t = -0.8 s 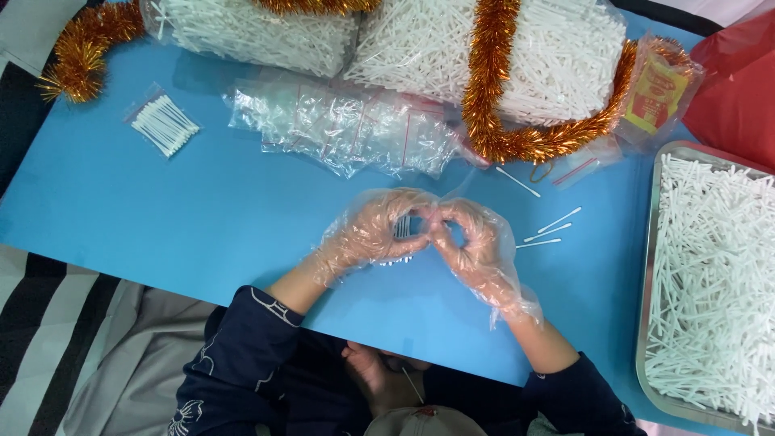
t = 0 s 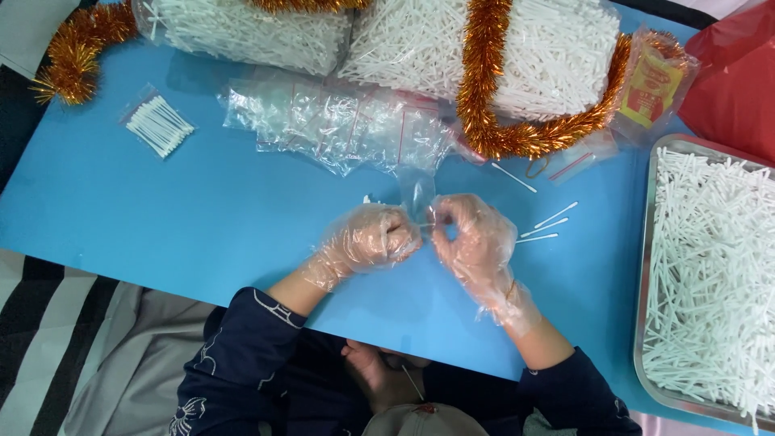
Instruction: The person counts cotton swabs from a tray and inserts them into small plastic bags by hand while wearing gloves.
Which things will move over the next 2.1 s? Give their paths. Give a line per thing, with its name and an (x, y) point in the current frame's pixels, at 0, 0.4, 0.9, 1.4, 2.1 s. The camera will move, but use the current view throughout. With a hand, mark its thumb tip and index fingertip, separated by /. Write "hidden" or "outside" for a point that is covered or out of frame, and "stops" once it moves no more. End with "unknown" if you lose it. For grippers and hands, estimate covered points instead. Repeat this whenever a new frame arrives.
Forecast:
small clear zip bag: (417, 200) (427, 215) (390, 209) (322, 211) (325, 221)
left hand: (402, 210)/(379, 244) (433, 263)/(439, 203) (393, 230)/(388, 176) (344, 240)/(307, 203) (406, 284)/(399, 232)
right hand: (435, 208)/(440, 212) (430, 219)/(445, 217) (444, 205)/(437, 198) (407, 235)/(358, 210) (420, 261)/(413, 248)

